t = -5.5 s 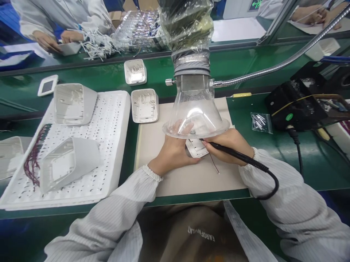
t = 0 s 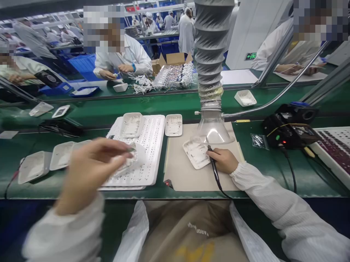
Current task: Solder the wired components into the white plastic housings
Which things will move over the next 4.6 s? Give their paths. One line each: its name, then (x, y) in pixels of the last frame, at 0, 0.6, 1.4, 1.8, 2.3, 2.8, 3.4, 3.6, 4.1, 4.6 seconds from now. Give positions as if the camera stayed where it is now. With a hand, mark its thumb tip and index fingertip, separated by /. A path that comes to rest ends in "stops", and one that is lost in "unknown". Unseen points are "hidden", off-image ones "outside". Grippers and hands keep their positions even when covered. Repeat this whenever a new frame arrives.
black soldering iron: (214, 167) (221, 167) (220, 162) (232, 163) (237, 159) (235, 166) (234, 167) (233, 167) stops
white plastic housing: (197, 152) (204, 153) (207, 156) (210, 155) (211, 152) (208, 150) stops
small component with red and black wires: hidden (200, 169) (197, 172) (199, 171) (204, 169) (205, 166) stops
right hand: (214, 155)/(206, 153) (214, 153)/(209, 149) (214, 148)/(210, 144) (218, 149)/(214, 147) (220, 152)/(220, 154) (218, 155)/(221, 160) (218, 157)/(222, 162) (218, 157)/(222, 163) (217, 156)/(221, 162) (216, 155)/(219, 161)

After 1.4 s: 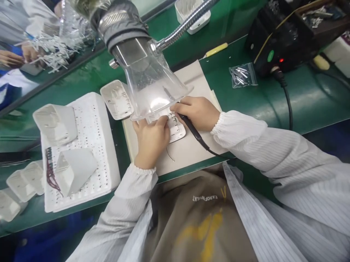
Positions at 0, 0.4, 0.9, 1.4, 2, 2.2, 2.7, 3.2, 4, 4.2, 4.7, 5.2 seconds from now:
black soldering iron: (191, 128) (202, 127) (205, 121) (204, 131) (203, 133) (203, 133) (201, 134) (199, 135) (204, 118) (203, 117) (197, 117) (193, 125)
white plastic housing: (174, 127) (174, 125) (173, 121) (168, 120) (168, 118) (167, 119) (167, 118) (168, 118) (175, 121) (174, 121) (171, 128) (170, 126)
small component with red and black wires: (167, 151) (168, 149) (172, 145) (170, 143) (171, 139) (170, 139) (170, 139) (171, 140) (172, 136) (171, 136) (172, 141) (179, 135)
left hand: (165, 124)/(167, 118) (180, 139)/(168, 116) (183, 136)/(169, 114) (183, 133)/(171, 111) (184, 132)/(172, 110) (184, 132)/(172, 110) (185, 133)/(171, 109) (184, 133)/(173, 111) (187, 135)/(167, 112) (185, 136)/(167, 112) (172, 137)/(156, 110) (180, 137)/(162, 109)
right hand: (176, 113)/(171, 109) (176, 115)/(174, 112) (180, 119)/(181, 120) (181, 122)/(186, 129) (183, 125)/(189, 131) (183, 125)/(189, 131) (180, 124)/(186, 130) (177, 125)/(185, 130) (179, 114)/(181, 118) (179, 114)/(181, 118) (180, 120)/(181, 123) (176, 127)/(179, 129)

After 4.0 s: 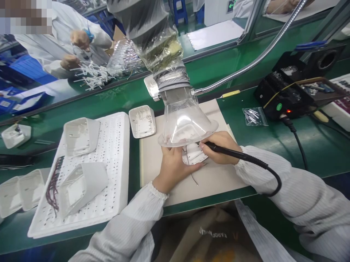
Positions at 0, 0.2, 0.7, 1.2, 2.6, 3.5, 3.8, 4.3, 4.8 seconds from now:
black soldering iron: (224, 151) (224, 150) (222, 151) (216, 157) (219, 154) (227, 145) (228, 145) (226, 143) (228, 147)
white plastic housing: (193, 148) (193, 149) (194, 155) (194, 153) (196, 153) (197, 151) (193, 158) (168, 165) (119, 95)
small component with red and black wires: (189, 163) (189, 163) (190, 169) (197, 163) (198, 164) (200, 163) (201, 175) (179, 189) hidden
left hand: (202, 163)/(188, 139) (202, 164)/(188, 139) (189, 164)/(180, 137) (197, 165)/(184, 136) (197, 164)/(185, 137) (196, 167)/(184, 142) (187, 177)/(181, 160) (152, 197)/(148, 181) (113, 106)/(102, 109)
right hand: (201, 144)/(201, 147) (202, 144)/(202, 147) (204, 151)/(205, 154) (198, 156)/(200, 158) (199, 154)/(203, 157) (205, 144)/(202, 142) (207, 145)/(202, 141) (206, 142)/(202, 138) (213, 139)/(200, 139)

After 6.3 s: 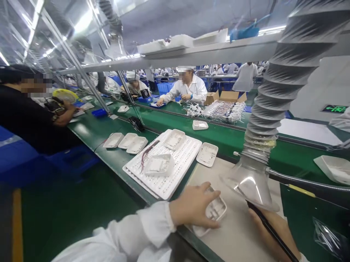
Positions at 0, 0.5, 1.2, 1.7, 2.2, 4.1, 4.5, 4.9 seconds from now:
black soldering iron: (268, 227) (272, 225) (267, 225) (268, 225) (266, 226) (284, 240) (277, 240) (273, 252)
white plastic housing: (211, 211) (213, 208) (213, 208) (213, 208) (213, 208) (231, 222) (234, 218) (233, 216)
small component with red and black wires: hidden hidden (159, 139) (172, 160) (201, 206) (233, 238) (238, 242) (241, 237)
left hand: (219, 235)/(223, 194) (162, 138)/(163, 136) (160, 143)/(159, 141) unknown
right hand: (252, 211)/(247, 202) (255, 210)/(252, 204) (250, 205)/(246, 198) (251, 205)/(247, 199) (249, 207)/(245, 200) (256, 223)/(257, 223) (253, 227)/(259, 235) (250, 228)/(258, 245)

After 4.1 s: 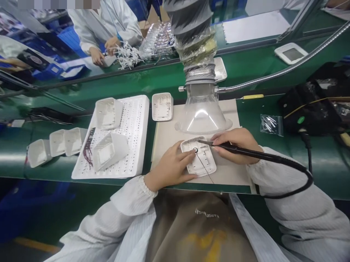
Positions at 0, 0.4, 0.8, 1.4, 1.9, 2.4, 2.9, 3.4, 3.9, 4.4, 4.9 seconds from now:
black soldering iron: (236, 149) (231, 152) (229, 162) (229, 166) (230, 167) (230, 168) (227, 167) (227, 169) (226, 151) (226, 155) (225, 157)
small component with red and black wires: (203, 165) (207, 166) (209, 162) (209, 161) (208, 161) (208, 161) (207, 161) (208, 161) stops
left hand: (198, 176)/(198, 154) (200, 181)/(198, 150) (203, 176)/(199, 150) (204, 173)/(200, 151) (204, 175)/(201, 150) (205, 175)/(200, 150) (205, 176)/(200, 149) (205, 178)/(199, 150) (204, 178)/(198, 142) (205, 176)/(196, 134) (204, 177)/(196, 136)
right hand: (213, 148)/(214, 147) (212, 153)/(218, 155) (211, 154)/(218, 163) (209, 157)/(219, 164) (208, 157)/(218, 165) (209, 157)/(217, 164) (207, 157)/(214, 163) (206, 159)/(214, 165) (209, 151)/(214, 154) (205, 156)/(210, 158) (205, 154)/(210, 159)

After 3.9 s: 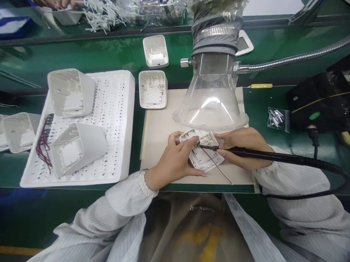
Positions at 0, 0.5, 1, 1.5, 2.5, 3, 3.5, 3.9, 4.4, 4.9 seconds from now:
black soldering iron: (241, 152) (239, 157) (237, 158) (238, 156) (241, 151) (258, 147) (242, 140) (239, 139) (234, 137) (230, 136)
white plastic housing: (202, 151) (204, 149) (203, 150) (203, 151) (205, 150) (204, 149) (110, 109) (113, 24) (117, 51) (117, 51)
white plastic housing: (156, 52) (156, 52) (156, 52) (156, 52) (156, 52) (156, 52) (156, 52) (113, 24) outside outside
small component with red and black wires: (213, 162) (215, 163) (215, 161) (214, 161) (214, 161) (215, 162) (157, 115) hidden hidden hidden
left hand: (206, 179)/(199, 137) (207, 177)/(200, 129) (206, 177)/(199, 130) (206, 176)/(198, 130) (206, 176)/(198, 130) (197, 170)/(196, 139) (103, 125)/(94, 108) (123, 27)/(116, 19) (107, 45)/(102, 40) outside
right hand: (218, 151)/(224, 155) (213, 157)/(217, 158) (213, 154)/(216, 159) (214, 152)/(221, 160) (214, 151)/(223, 156) (230, 137)/(228, 136) (221, 131)/(218, 125) (223, 130)/(217, 123) unknown

